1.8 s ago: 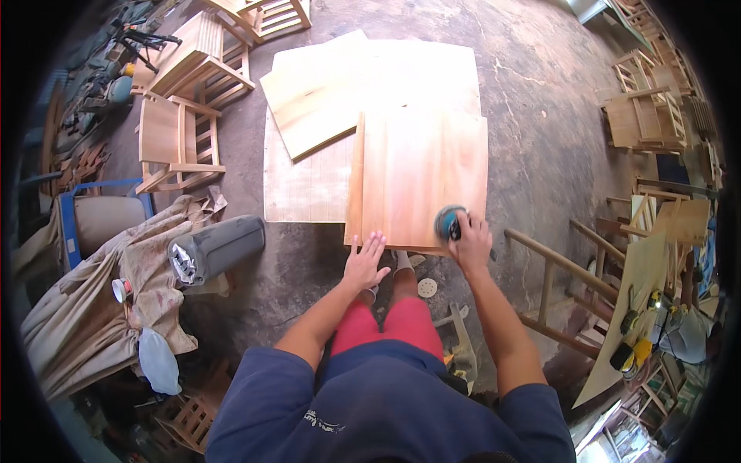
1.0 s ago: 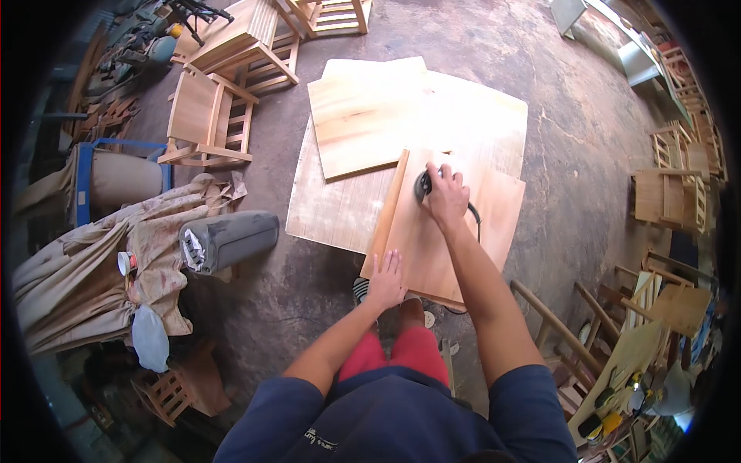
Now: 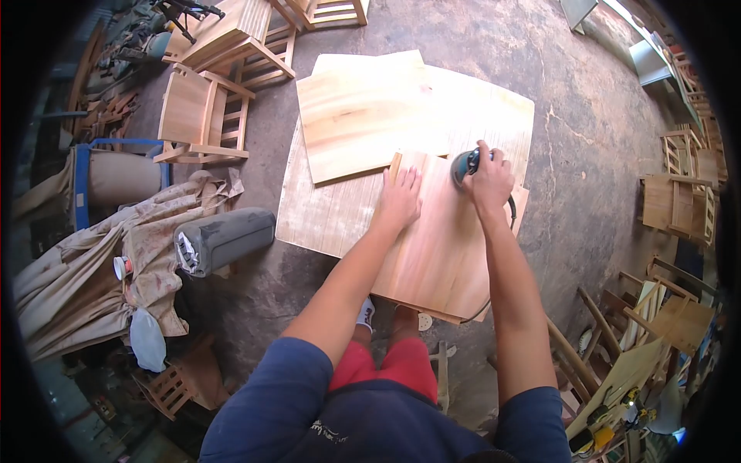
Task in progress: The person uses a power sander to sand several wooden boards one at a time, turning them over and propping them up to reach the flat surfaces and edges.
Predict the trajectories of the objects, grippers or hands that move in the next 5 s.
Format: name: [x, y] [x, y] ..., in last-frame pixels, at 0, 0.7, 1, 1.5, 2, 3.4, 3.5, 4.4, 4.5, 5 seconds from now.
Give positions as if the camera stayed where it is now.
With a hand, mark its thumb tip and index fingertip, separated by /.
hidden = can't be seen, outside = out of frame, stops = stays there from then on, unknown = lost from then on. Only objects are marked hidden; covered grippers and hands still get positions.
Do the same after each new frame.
teal orbital power sander: [468, 169] [416, 190] [403, 226] [395, 258] [415, 171] [483, 236] [478, 257] [512, 341] [513, 351] [489, 384]
pinkish wooden board: [440, 240] [440, 240] [440, 240] [440, 240] [440, 240] [440, 240] [440, 240] [440, 240] [441, 236] [442, 222]
left hand: [422, 202]/[417, 173] [385, 299]/[385, 266] [377, 319]/[379, 286] [385, 312]/[383, 280] [399, 282]/[398, 252] [398, 293]/[403, 253] [394, 293]/[403, 257] [430, 325]/[438, 307] [455, 330]/[469, 317] [485, 320]/[487, 314]
right hand: [473, 175]/[479, 144] [422, 197]/[415, 171] [409, 236]/[403, 208] [399, 272]/[392, 248] [422, 177]/[413, 153] [483, 244]/[493, 220] [478, 262]/[489, 241] [503, 346]/[526, 337] [505, 356]/[528, 349] [482, 389]/[503, 383]

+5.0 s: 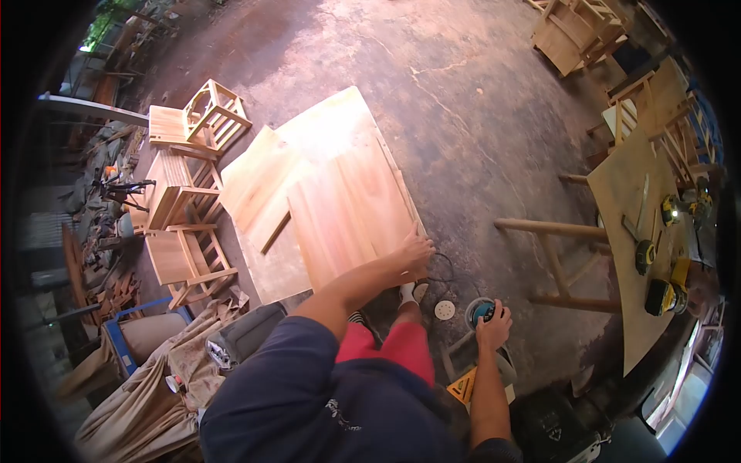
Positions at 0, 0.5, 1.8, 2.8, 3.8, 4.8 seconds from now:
teal orbital power sander: [483, 313] [464, 298] [311, 268] [281, 273] [240, 290] [196, 298]
pinkish wooden board: [351, 216] [278, 225] [339, 224] [334, 230] [331, 230] [346, 221]
left hand: [426, 260]/[427, 254] [304, 333]/[296, 315] [269, 268]/[267, 258] [275, 268]/[271, 261] [270, 281]/[267, 267] [273, 279]/[266, 257]
right hand: [482, 321]/[497, 302] [465, 304]/[478, 282] [326, 266]/[289, 225] [291, 268]/[259, 237] [246, 283]/[213, 264] [195, 291]/[173, 281]

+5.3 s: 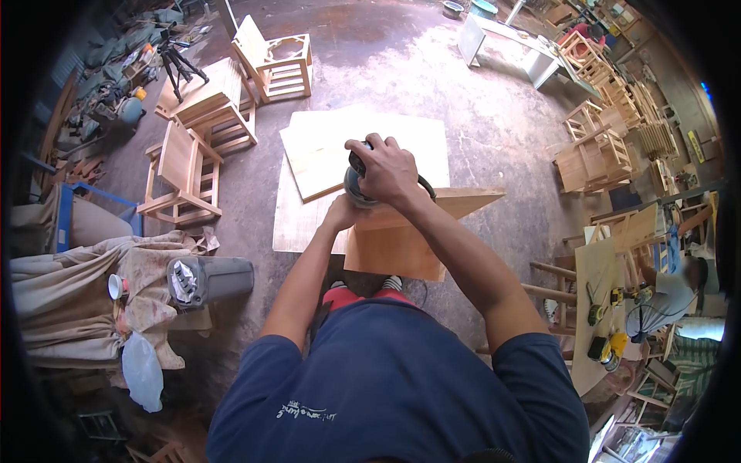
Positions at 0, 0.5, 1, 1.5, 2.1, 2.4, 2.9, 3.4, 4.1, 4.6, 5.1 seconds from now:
teal orbital power sander: [362, 179] [397, 177] [363, 180] [371, 188] [435, 191] [472, 184] [403, 201] [471, 188] [458, 189] [515, 176] [519, 175]
pinkish wooden board: [426, 208] [414, 207] [418, 205] [416, 204] [409, 205] [411, 202] [429, 200] [430, 202] [429, 210] [440, 198] [444, 200]
left hand: [370, 214]/[366, 199] [371, 214]/[371, 203] [368, 214]/[365, 201] [368, 213]/[367, 202] [371, 212]/[370, 200] [372, 211]/[372, 199] [370, 216]/[371, 202] [400, 208]/[393, 197] [406, 208]/[393, 199] [405, 203]/[392, 194] [407, 213]/[396, 206]
right hand: [367, 174]/[350, 149] [403, 173]/[394, 141] [370, 171]/[353, 145] [378, 181]/[360, 153] [445, 183]/[436, 156] [483, 171]/[479, 148] [407, 192]/[397, 168] [477, 178]/[478, 155] [460, 182]/[459, 161] [522, 166]/[522, 148] [529, 169]/[530, 146]

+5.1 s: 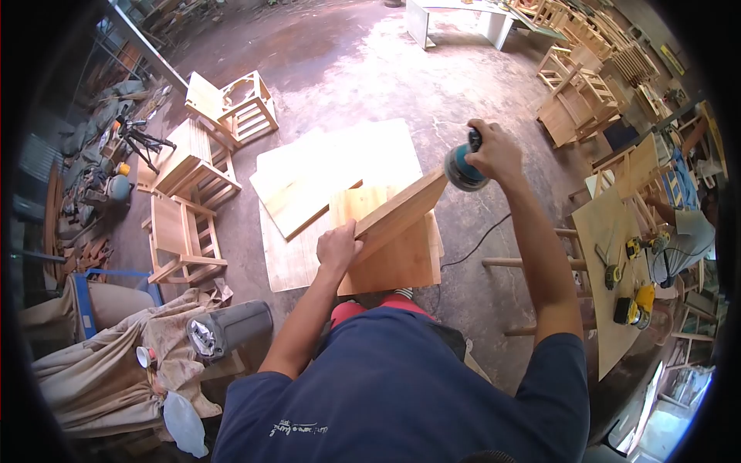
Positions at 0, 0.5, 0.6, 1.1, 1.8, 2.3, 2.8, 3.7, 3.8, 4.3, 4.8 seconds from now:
teal orbital power sander: [467, 164] [389, 200] [377, 202] [448, 161] [399, 197] [458, 172] [422, 195] [507, 209] [511, 230] [534, 231] [415, 199]
pinkish wooden board: [397, 214] [397, 218] [398, 217] [404, 212] [402, 219] [404, 216] [401, 220] [392, 223] [394, 225] [410, 211] [380, 223]
left hand: [361, 239]/[349, 235] [363, 244]/[353, 240] [366, 244]/[354, 241] [368, 243]/[355, 240] [366, 241]/[354, 239] [369, 241]/[355, 238] [365, 241]/[354, 239] [447, 186]/[435, 175] [445, 184]/[436, 176] [371, 225]/[364, 214] [347, 233]/[346, 216]
right hand: [476, 154]/[470, 127] [390, 193]/[375, 168] [377, 198]/[360, 174] [451, 150]/[442, 129] [401, 190]/[388, 163] [462, 160]/[454, 136] [419, 186]/[406, 165] [513, 203]/[515, 177] [518, 225]/[523, 198] [543, 226]/[548, 194] [432, 197]/[419, 159]

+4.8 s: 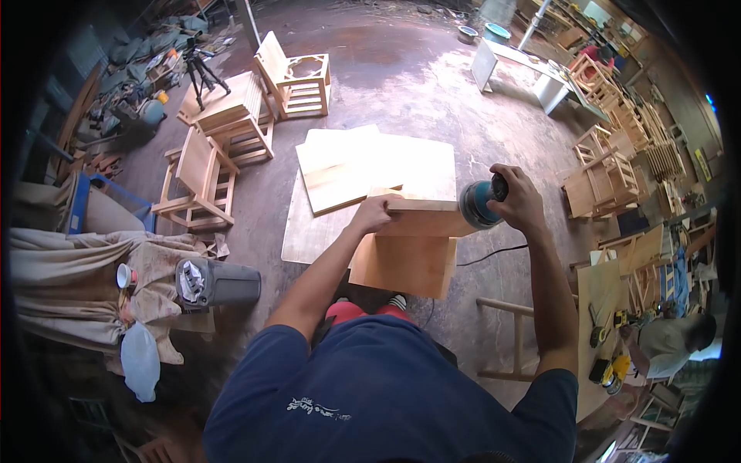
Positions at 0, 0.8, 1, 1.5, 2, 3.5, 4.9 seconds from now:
teal orbital power sander: [482, 201] [432, 177] [421, 173] [401, 171] [377, 169] [444, 173] [407, 194]
left hand: [399, 218]/[403, 203] [398, 209]/[397, 199] [397, 212]/[396, 201] [398, 214]/[393, 204] [398, 211]/[392, 191] [397, 210]/[399, 195] [395, 206]/[391, 199]
right hand: [495, 204]/[495, 171] [445, 174]/[437, 144] [431, 170]/[422, 140] [410, 166]/[397, 137] [386, 161]/[368, 135] [453, 169]/[448, 139] [417, 185]/[401, 159]

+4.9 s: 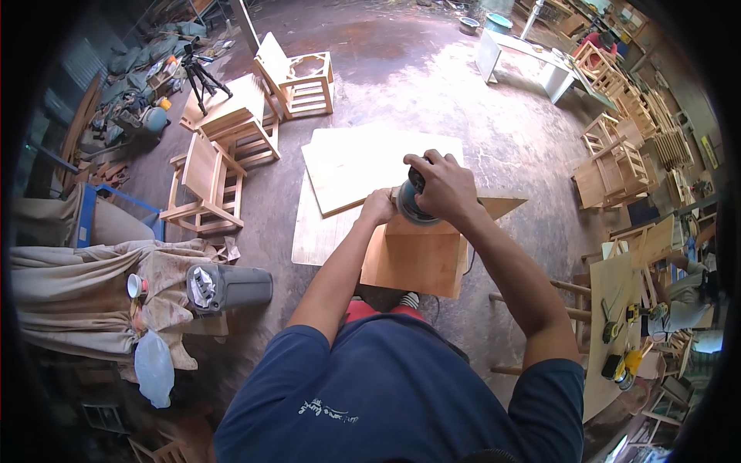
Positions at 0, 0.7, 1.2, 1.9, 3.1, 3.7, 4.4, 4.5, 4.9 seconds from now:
teal orbital power sander: [416, 198] [408, 188] [396, 171] [475, 170] [457, 171] [427, 180] [459, 194] [441, 195] [470, 195]
right hand: [426, 187]/[408, 161] [417, 176]/[399, 151] [402, 160]/[387, 133] [484, 159]/[478, 135] [464, 161]/[457, 134] [429, 170]/[418, 142] [466, 179]/[461, 153] [446, 181]/[439, 153] [478, 181]/[474, 157]

